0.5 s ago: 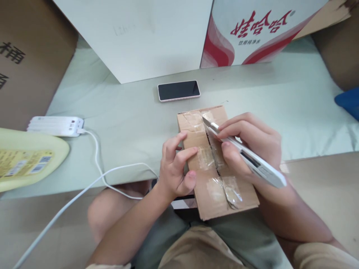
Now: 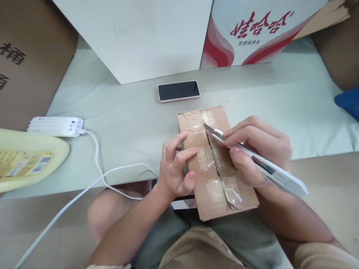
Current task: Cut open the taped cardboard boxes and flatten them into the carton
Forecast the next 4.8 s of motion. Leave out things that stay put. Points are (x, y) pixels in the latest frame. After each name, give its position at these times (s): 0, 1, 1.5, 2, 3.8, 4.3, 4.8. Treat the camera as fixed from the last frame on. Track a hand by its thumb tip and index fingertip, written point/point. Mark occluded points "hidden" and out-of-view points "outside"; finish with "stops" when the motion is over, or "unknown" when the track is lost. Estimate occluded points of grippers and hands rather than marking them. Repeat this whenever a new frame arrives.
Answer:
white utility knife: (258, 161) (289, 177) (304, 148) (316, 126) (259, 110) stops
small taped cardboard box: (217, 164) (217, 164) (230, 162) (224, 162) (189, 145) (194, 123) (195, 117)
right hand: (232, 147)/(227, 153) (257, 156)/(250, 167) unknown

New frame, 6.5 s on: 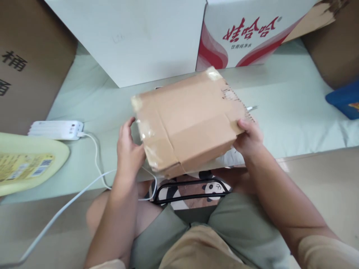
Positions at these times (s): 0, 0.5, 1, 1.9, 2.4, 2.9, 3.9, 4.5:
small taped cardboard box: (191, 123) (179, 146) (175, 135) (227, 92) outside hidden hidden hidden
right hand: (235, 118)/(221, 110) (232, 129)/(217, 120) (230, 111)/(226, 113) (283, 120)/(282, 125) outside (277, 72)/(280, 75) (53, 150)/(55, 143) (52, 83)/(57, 78)

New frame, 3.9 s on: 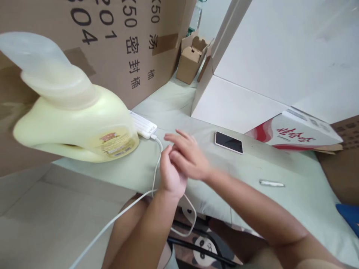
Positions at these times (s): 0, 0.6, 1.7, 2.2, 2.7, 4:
small taped cardboard box: (190, 63) (190, 63) (187, 58) (181, 105) (295, 177) (283, 185)
left hand: (169, 143)/(182, 140) (164, 143)/(182, 137) (161, 145)/(173, 157) (163, 160)/(159, 158) (214, 153)/(211, 135) (237, 171)/(231, 156)
right hand: (171, 148)/(163, 140) (175, 99)/(174, 96) (178, 70)/(183, 71) (176, 128)/(178, 117) (303, 200)/(306, 205) (282, 203)/(271, 189)

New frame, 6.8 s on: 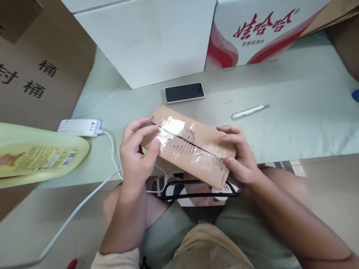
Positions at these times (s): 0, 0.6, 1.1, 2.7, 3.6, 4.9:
white utility knife: (249, 111) (249, 111) (249, 111) (255, 136) (316, 134) (236, 155)
small taped cardboard box: (190, 147) (206, 137) (206, 136) (194, 123) (174, 129) (171, 128)
left hand: (157, 137)/(160, 129) (178, 140)/(178, 127) (177, 139)/(176, 127) (161, 134)/(155, 116) (188, 151)/(191, 135) (186, 158)/(189, 139)
right hand: (220, 161)/(217, 144) (240, 134)/(236, 128) (256, 117)/(248, 109) (245, 130)/(244, 133) outside/(334, 122) (209, 150)/(209, 163)

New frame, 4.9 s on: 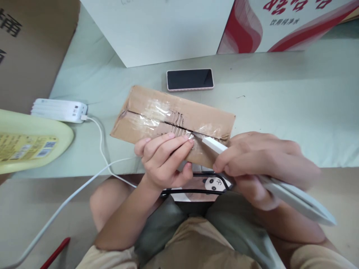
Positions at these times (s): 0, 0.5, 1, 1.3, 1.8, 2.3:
white utility knife: (269, 182) (292, 185) (274, 129) (269, 115) (256, 104) (275, 122)
left hand: (189, 164)/(195, 141) (190, 163)/(198, 140) (190, 162)/(196, 142) (190, 161)/(195, 142) (175, 145)/(179, 121) (173, 144)/(171, 118)
right hand: (228, 167)/(227, 185) (248, 168)/(249, 191) unknown

